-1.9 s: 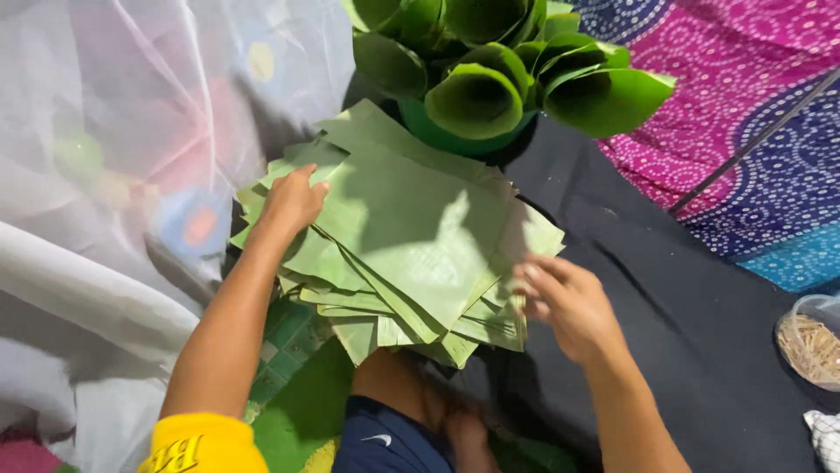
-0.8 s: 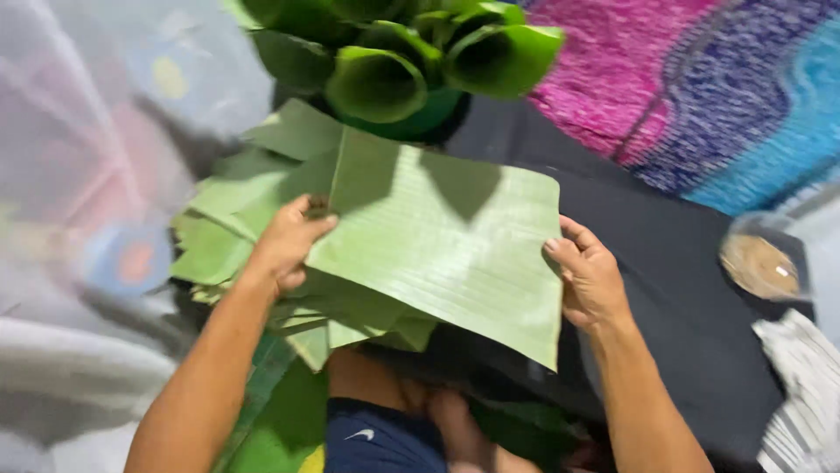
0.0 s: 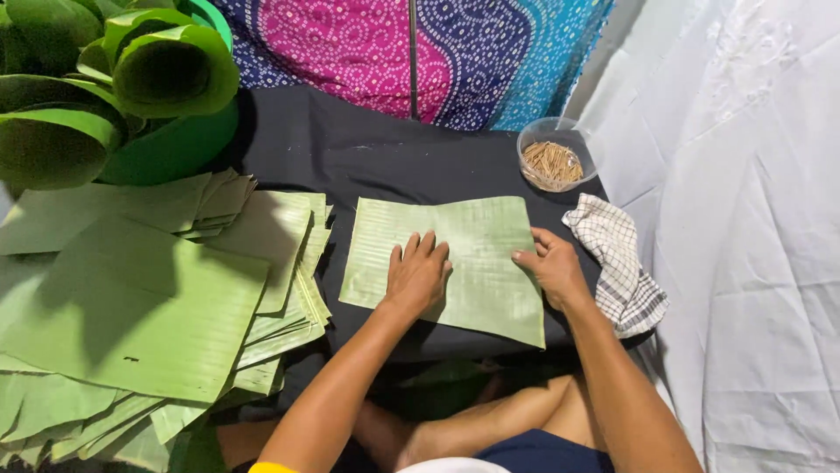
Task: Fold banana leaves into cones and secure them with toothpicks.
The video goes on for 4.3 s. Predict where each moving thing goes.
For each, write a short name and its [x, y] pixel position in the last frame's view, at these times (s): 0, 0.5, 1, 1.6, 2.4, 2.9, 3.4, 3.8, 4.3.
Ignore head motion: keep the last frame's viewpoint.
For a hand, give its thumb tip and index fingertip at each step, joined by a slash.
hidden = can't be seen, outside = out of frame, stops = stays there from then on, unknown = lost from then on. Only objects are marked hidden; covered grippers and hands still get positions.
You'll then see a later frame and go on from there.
green banana leaf sheet: [446, 267] [447, 262] [442, 266] [497, 265] [477, 270] [473, 244] [475, 274] [482, 282] [480, 301]
white checkered cloth: [618, 265] [618, 265] [606, 253] [453, 259] [568, 260] [611, 248] [621, 252] [432, 290] [432, 317]
left hand: [448, 264]/[446, 249] [439, 237]/[432, 217] [371, 232]/[353, 201] [392, 241]/[374, 220] [388, 247]/[376, 223] [388, 195]/[400, 179] [384, 328]/[401, 319] [384, 355]/[397, 347] [382, 388]/[395, 378]
right hand: [514, 256]/[516, 232] [517, 252]/[516, 236] [583, 252]/[604, 223] [435, 269]/[449, 222] [529, 247]/[532, 219] [618, 229]/[625, 212] [629, 231]/[637, 214] [428, 279]/[424, 259] [392, 338]/[386, 299]

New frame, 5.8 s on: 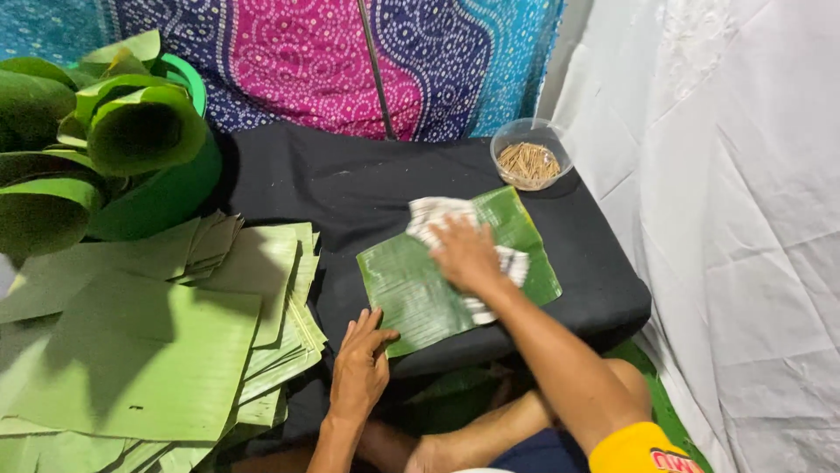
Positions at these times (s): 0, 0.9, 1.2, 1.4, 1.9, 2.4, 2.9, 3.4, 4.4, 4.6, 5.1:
green banana leaf sheet: [453, 279] [443, 240] [442, 259] [438, 266] [434, 264] [437, 266] [424, 275] [427, 276] [446, 282] [454, 282] [453, 278]
white checkered cloth: [465, 252] [581, 244] stops
left hand: [378, 347]/[391, 332] [306, 191]/[314, 175] [346, 221]/[331, 204] [420, 252]/[411, 230] [411, 241]/[405, 226] [412, 253]/[416, 222] [406, 219]/[400, 223] [413, 247]/[432, 227] [405, 253]/[406, 246] stops
right hand: [431, 255]/[433, 224] [545, 258]/[532, 233] [536, 242]/[513, 230] [509, 253]/[504, 226] [496, 259]/[490, 228] [494, 263]/[485, 227] [494, 282]/[462, 265] [492, 289]/[459, 266] [517, 308]/[523, 281] [519, 311]/[523, 290] [488, 259]/[472, 255]

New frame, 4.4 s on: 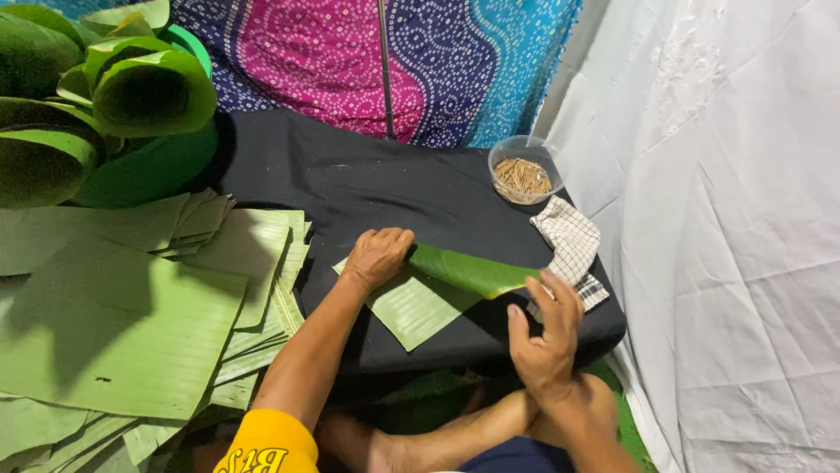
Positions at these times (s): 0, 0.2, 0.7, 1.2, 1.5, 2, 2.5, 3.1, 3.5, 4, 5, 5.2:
green banana leaf sheet: [441, 281] [445, 283] [445, 279] [447, 278] [446, 279] [447, 290] [436, 229] [433, 215] [453, 217] [427, 234] [407, 262] [415, 251]
left hand: [401, 249]/[402, 243] [399, 246]/[400, 244] [399, 252]/[401, 244] [404, 261]/[413, 234] [408, 247]/[425, 240] [413, 282]/[415, 248] [417, 255]/[415, 243] [433, 247]/[398, 216] [445, 276]/[437, 248] [402, 224]/[364, 182] [400, 230]/[393, 226] [404, 234]/[403, 230]
right hand: [510, 311]/[519, 285] [508, 316]/[513, 297] [482, 263]/[467, 258] [471, 273]/[475, 261] [459, 275]/[459, 267] [489, 270]/[487, 257] [522, 249]/[512, 238] [449, 252]/[435, 228] [451, 235]/[454, 215] [452, 257]/[437, 263] [435, 334]/[430, 267] [467, 308]/[446, 256]

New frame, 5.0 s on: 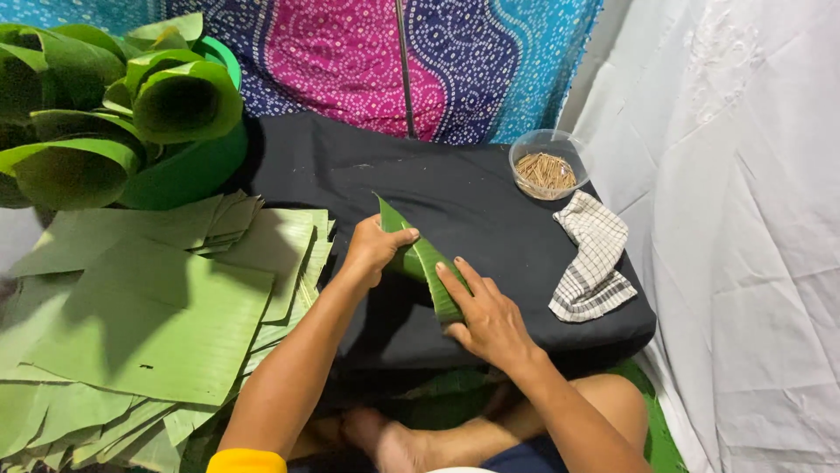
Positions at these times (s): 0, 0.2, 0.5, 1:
left hand: [415, 230]/[408, 227] [418, 234]/[418, 230] [428, 261]/[428, 256] [426, 262]/[424, 263]
right hand: [450, 331]/[443, 265] [483, 306]/[459, 255] [473, 303]/[462, 250] [454, 296]/[456, 257]

